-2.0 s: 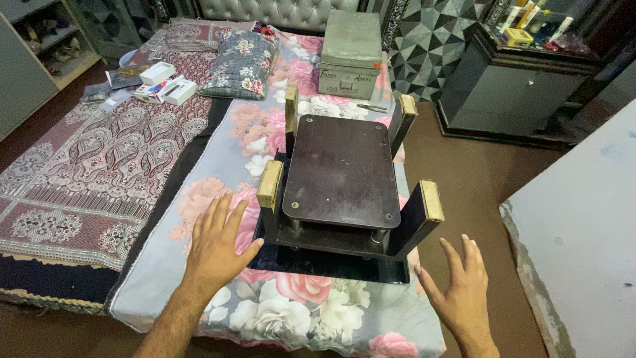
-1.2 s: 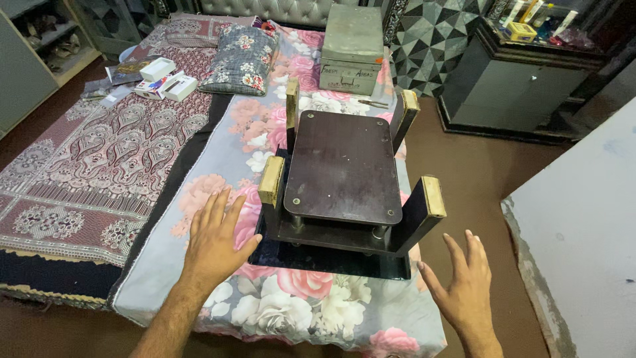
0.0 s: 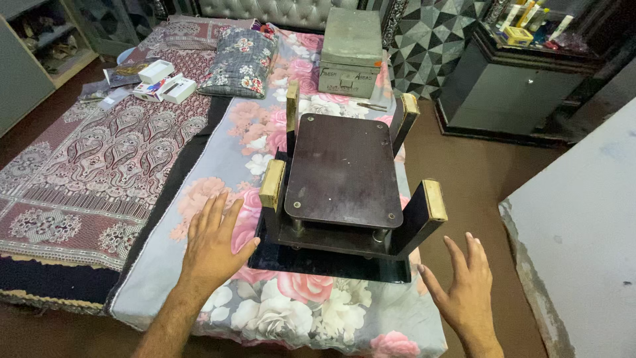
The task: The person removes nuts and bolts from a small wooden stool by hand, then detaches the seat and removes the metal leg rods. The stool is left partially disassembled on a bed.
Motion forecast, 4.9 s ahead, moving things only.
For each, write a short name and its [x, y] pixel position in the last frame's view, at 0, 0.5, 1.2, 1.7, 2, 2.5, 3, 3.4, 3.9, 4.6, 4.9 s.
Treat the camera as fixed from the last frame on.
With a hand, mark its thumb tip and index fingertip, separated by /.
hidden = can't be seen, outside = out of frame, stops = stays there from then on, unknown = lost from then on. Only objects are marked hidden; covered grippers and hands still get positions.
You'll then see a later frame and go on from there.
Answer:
left hand: [256, 242]/[240, 199] [254, 240]/[241, 201] [301, 226]/[292, 224] [299, 232]/[289, 210] [296, 237]/[289, 213] stops
right hand: [421, 270]/[448, 239] [420, 266]/[445, 237] [320, 225]/[325, 211] [296, 207]/[298, 199] [289, 206]/[294, 202] [288, 204]/[292, 198] [288, 204]/[293, 197] [289, 204]/[294, 195] [288, 204]/[294, 198] stops

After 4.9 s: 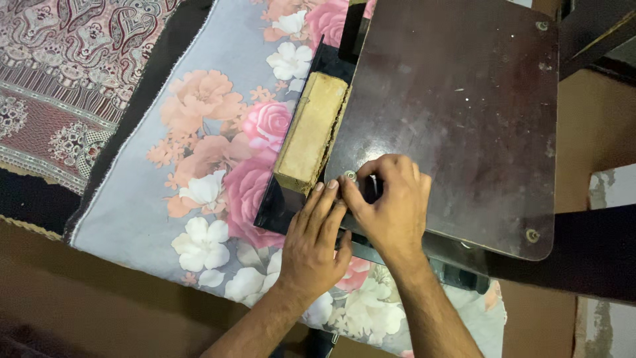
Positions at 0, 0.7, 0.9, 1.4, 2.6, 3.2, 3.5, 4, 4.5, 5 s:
right hand: [348, 183]/[363, 181] [347, 182]/[360, 176] [346, 185]/[363, 172] [346, 181]/[358, 177] [346, 180]/[361, 175] [344, 180]/[358, 177] [345, 183]/[360, 168] [347, 182]/[358, 163] [345, 182]/[361, 173] [352, 177]/[358, 166]

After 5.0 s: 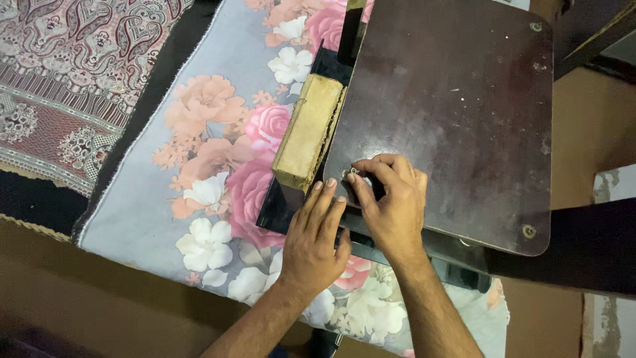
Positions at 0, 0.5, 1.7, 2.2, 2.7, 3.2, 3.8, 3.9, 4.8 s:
small metal hex nut: [353, 171] [446, 277] outside outside [461, 347] stops
left hand: [342, 232]/[340, 197] [396, 312]/[406, 283] outside/[451, 351] [388, 341]/[390, 303] [331, 264]/[329, 199] [346, 252]/[334, 175] [345, 249]/[330, 173] [343, 246]/[330, 171] [344, 251]/[327, 177]
right hand: [351, 177]/[357, 166] [452, 292]/[464, 284] outside [415, 331]/[440, 315] [353, 214]/[361, 194] [352, 191]/[351, 172] [353, 183]/[349, 170] [351, 185]/[349, 169] [347, 176]/[345, 164]

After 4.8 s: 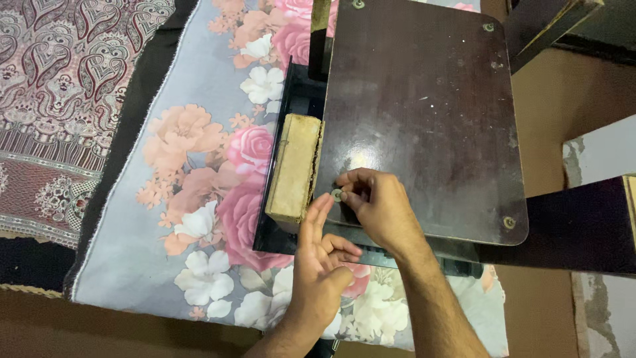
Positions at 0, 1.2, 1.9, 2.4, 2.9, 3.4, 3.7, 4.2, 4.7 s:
flat metal washer: [338, 195] [361, 199] outside [484, 344] [485, 339] [487, 333] stops
small metal hex nut: [509, 223] [509, 223] [509, 223] [509, 223] [509, 223] [509, 223] [509, 223] [509, 223] [511, 236]
left hand: [356, 271]/[327, 199] [360, 277]/[343, 201] outside/[484, 338] outside/[493, 335] outside/[557, 333] [522, 263]/[541, 210] [521, 256]/[535, 205] [518, 255]/[531, 204] [515, 256]/[531, 205]
right hand: [346, 195]/[342, 182] [360, 212]/[369, 192] outside [482, 349]/[495, 347] [524, 348]/[549, 346] [531, 249]/[554, 249] [522, 247]/[538, 236] stops

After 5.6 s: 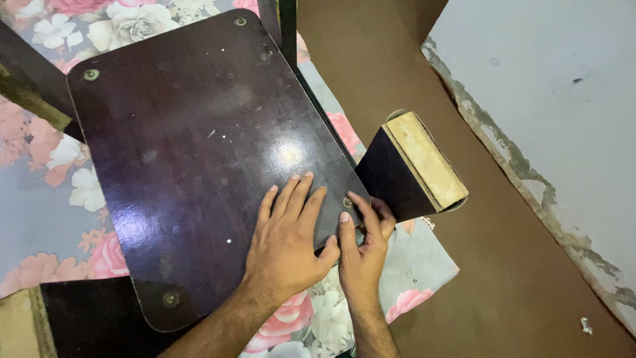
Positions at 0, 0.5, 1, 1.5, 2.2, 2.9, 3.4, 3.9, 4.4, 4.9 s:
left hand: [331, 239]/[319, 187] [329, 238]/[319, 186] [326, 237]/[319, 187] [319, 235]/[318, 187] [316, 235]/[317, 185] [313, 236]/[316, 186] [312, 239]/[316, 188] stops

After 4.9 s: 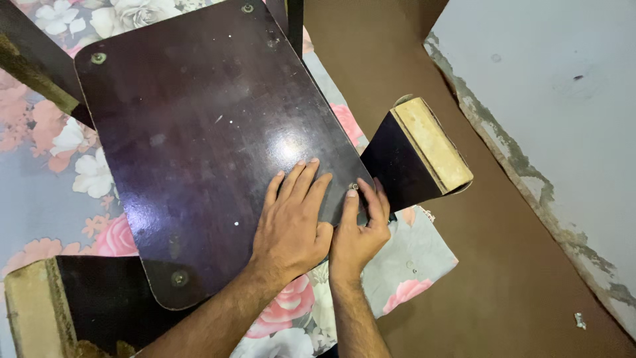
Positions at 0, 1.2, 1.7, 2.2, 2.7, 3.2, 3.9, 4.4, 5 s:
small metal hex nut: [353, 187] [356, 186] [371, 211] [429, 279] [417, 279] hidden hidden hidden hidden
left hand: [317, 225]/[323, 173] [318, 225]/[324, 175] [324, 224]/[328, 172] [408, 316]/[414, 282] [408, 327]/[406, 300] [394, 309]/[401, 288] [317, 220]/[320, 165] [314, 214]/[318, 164] [319, 211]/[316, 169]
right hand: [353, 191]/[359, 181] [353, 191]/[357, 183] [367, 216]/[374, 208] [429, 285]/[431, 278] [418, 282]/[419, 278] [423, 281]/[428, 269] [361, 224]/[355, 193] [369, 210]/[355, 188] [347, 200]/[346, 192]

